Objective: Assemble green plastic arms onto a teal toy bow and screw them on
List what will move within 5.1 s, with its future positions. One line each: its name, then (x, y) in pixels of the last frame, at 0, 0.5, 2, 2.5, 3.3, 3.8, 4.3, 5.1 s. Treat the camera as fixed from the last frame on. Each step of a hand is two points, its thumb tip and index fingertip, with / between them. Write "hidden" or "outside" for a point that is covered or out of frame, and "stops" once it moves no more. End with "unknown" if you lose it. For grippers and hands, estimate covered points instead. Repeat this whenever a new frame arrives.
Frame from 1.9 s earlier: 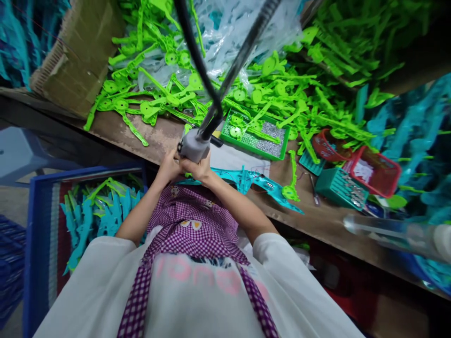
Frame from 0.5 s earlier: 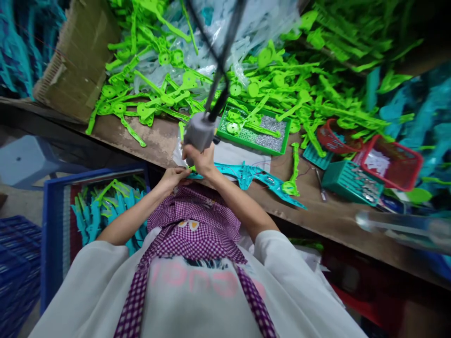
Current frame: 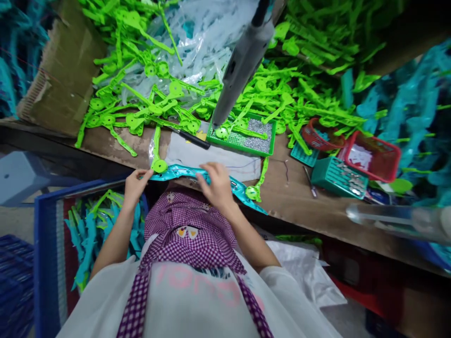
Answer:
teal toy bow: (206, 177) (208, 178) (201, 175) (203, 177) (200, 166) stops
green plastic bow arm: (157, 153) (156, 155) (154, 148) (146, 149) (142, 143) stops
thin dark red string: (286, 169) (286, 169) (286, 169) (286, 169) (290, 169) (247, 197) (227, 193) (278, 184)
left hand: (152, 172)/(148, 172) (161, 167)/(156, 160) (164, 157)/(158, 144) (160, 153)/(152, 154) (158, 143)/(142, 140) (230, 200)/(245, 191) (194, 188)/(202, 187) (209, 193)/(211, 195)
right hand: (196, 172)/(197, 164) (169, 176)/(168, 175) (201, 177)/(202, 165) (192, 175)/(191, 166) (285, 168)/(285, 170) (238, 204)/(237, 206) (246, 203)/(242, 203) (286, 179)/(279, 180)

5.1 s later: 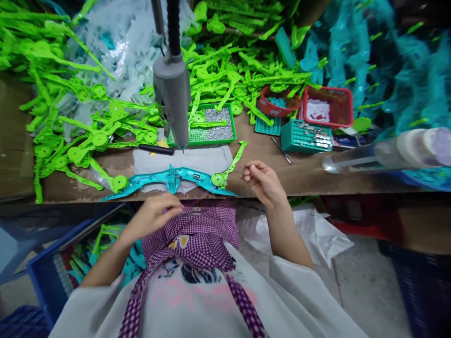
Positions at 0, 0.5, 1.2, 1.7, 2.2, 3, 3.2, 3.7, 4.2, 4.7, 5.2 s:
thin dark red string: (238, 177) (223, 182) (229, 172) (248, 148) (247, 151) (242, 154) (241, 154) (242, 153) (240, 152) (194, 150) (197, 149)
right hand: (247, 167)/(244, 168) (228, 179)/(225, 178) (228, 170)/(229, 174) (248, 147)/(243, 151) (247, 152)/(246, 155) (243, 153)/(242, 156) (243, 153)/(242, 156) (242, 153)/(241, 156) (241, 154)/(243, 151) stops

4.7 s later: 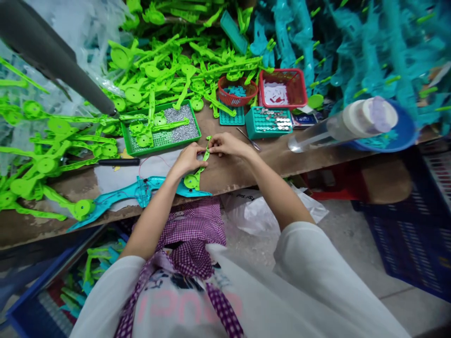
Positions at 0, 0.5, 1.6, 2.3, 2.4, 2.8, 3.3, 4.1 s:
left hand: (207, 165)/(209, 152) (210, 157)/(209, 156) (199, 163)/(203, 160) (197, 164)/(199, 165) (198, 165)/(200, 167) (200, 167)/(198, 168) stops

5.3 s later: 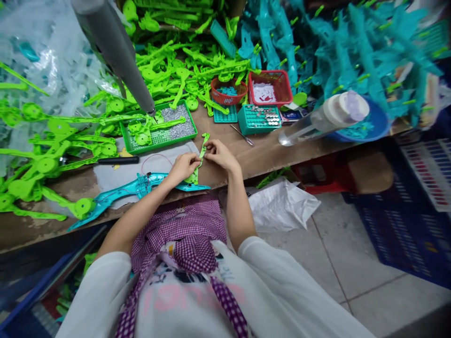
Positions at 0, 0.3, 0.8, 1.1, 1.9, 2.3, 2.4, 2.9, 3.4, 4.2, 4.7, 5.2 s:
left hand: (199, 164)/(201, 164) (199, 164)/(201, 164) (198, 162)/(204, 159) (197, 163)/(202, 158) (187, 182)/(188, 173) (199, 166)/(199, 164) (197, 167)/(200, 168) (199, 171)/(199, 170) stops

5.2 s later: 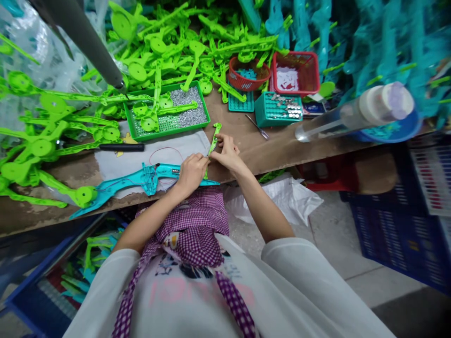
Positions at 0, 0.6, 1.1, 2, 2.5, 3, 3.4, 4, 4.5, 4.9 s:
thin dark red string: (168, 147) (168, 147) (168, 149) (169, 161) hidden hidden hidden hidden hidden hidden
left hand: (208, 161)/(207, 164) (207, 162)/(206, 164) (204, 168)/(204, 168) (198, 181)/(205, 180) (186, 177)/(193, 177) (187, 172)/(194, 173) (187, 181)/(186, 181) (177, 175)/(182, 175) (171, 170)/(173, 171) (174, 174)/(181, 172)
right hand: (210, 154)/(214, 137) (209, 155)/(214, 137) (209, 154)/(213, 137) (210, 155)/(210, 138) (210, 155)/(207, 143) (209, 155)/(207, 143) (208, 153)/(209, 141) (205, 155)/(206, 149) stops

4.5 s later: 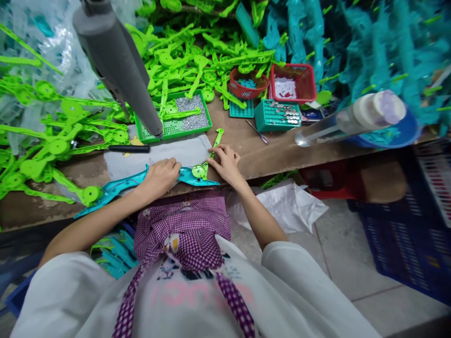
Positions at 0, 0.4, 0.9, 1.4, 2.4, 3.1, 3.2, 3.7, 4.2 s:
green plastic bow arm: (211, 155) (211, 155) (213, 153) (212, 152) (212, 153) (204, 162) stops
thin dark red string: hidden hidden hidden hidden hidden (195, 139) (196, 148) (188, 155) (143, 162)
left hand: (175, 170)/(176, 172) (177, 174)/(184, 172) (173, 172)/(180, 171) (174, 170)/(181, 173) (175, 168)/(181, 172) (169, 168)/(183, 169) (164, 172)/(179, 169) (150, 190)/(154, 180) (147, 188)/(144, 181)
right hand: (208, 157)/(208, 151) (208, 158)/(208, 152) (187, 173)/(184, 170) (188, 176)/(187, 176) (189, 178)/(184, 178) (202, 131)/(192, 127) (209, 134)/(202, 133) (216, 146)/(212, 144) (124, 151)/(125, 151)

